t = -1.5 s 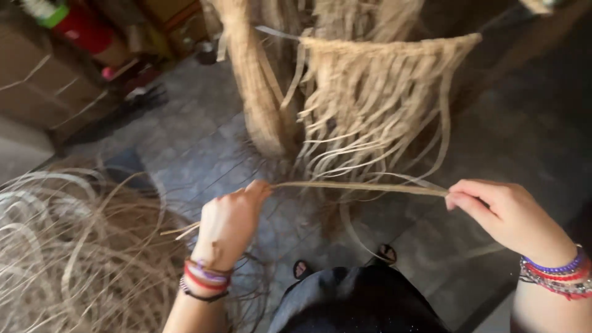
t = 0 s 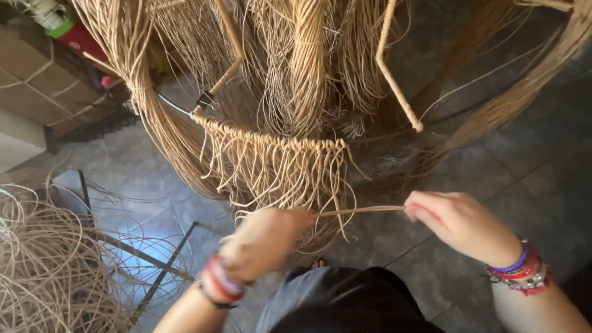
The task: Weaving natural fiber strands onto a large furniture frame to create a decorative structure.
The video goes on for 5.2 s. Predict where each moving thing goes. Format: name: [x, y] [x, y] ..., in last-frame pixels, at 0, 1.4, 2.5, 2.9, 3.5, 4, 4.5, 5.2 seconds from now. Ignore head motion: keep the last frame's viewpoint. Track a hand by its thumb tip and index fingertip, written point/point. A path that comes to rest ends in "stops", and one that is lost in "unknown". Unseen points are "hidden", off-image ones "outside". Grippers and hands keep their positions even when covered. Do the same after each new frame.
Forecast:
tan fiber strand: [359, 211] [386, 176] [390, 161] [405, 146] [425, 182] [367, 148] [352, 153] [372, 158]
left hand: [301, 227]/[311, 228] [358, 190]/[354, 176] [398, 182]/[395, 198] [414, 151]/[401, 149] [415, 193]/[402, 160] [354, 190]/[343, 206] [301, 176]/[302, 160] [338, 171]/[346, 149]
right hand: [410, 216]/[408, 222] [426, 162]/[421, 162] [410, 165]/[401, 152] [412, 169]/[413, 166] [414, 155]/[416, 174] [411, 162]/[407, 178] [407, 165]/[395, 179] [405, 171]/[394, 184]

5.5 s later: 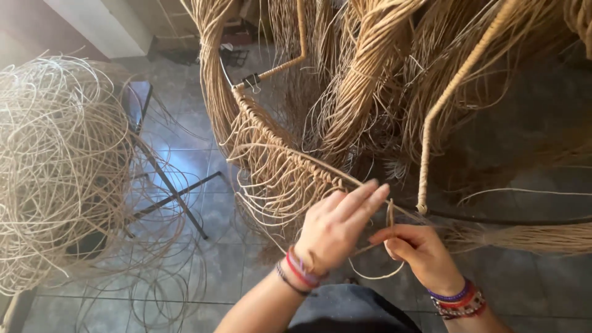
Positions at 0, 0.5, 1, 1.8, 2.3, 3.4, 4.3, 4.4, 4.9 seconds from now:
tan fiber strand: [347, 178] [378, 201] [328, 140] [364, 201] [364, 204] hidden hidden hidden hidden
left hand: [357, 208]/[374, 187] [366, 241]/[379, 214] [342, 150]/[341, 189] [340, 171]/[343, 199] [324, 205]/[325, 237] [199, 243]/[218, 234] outside outside [107, 154]/[122, 147]
right hand: [386, 238]/[371, 242] [378, 229]/[367, 234] [374, 231]/[377, 228] [368, 235]/[358, 225] [378, 208]/[378, 195] [242, 263]/[226, 243] [13, 189]/outside [10, 165]/outside [40, 106]/[43, 117]

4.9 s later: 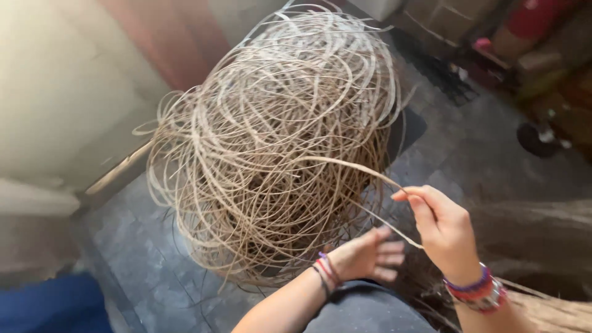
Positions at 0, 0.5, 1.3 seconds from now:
tan fiber strand: [388, 180] [419, 250] outside
left hand: [378, 234]/[390, 230] [348, 199]/[359, 211] [386, 279]/[401, 302]
right hand: [412, 198]/[396, 201] [461, 294]/[452, 285] outside

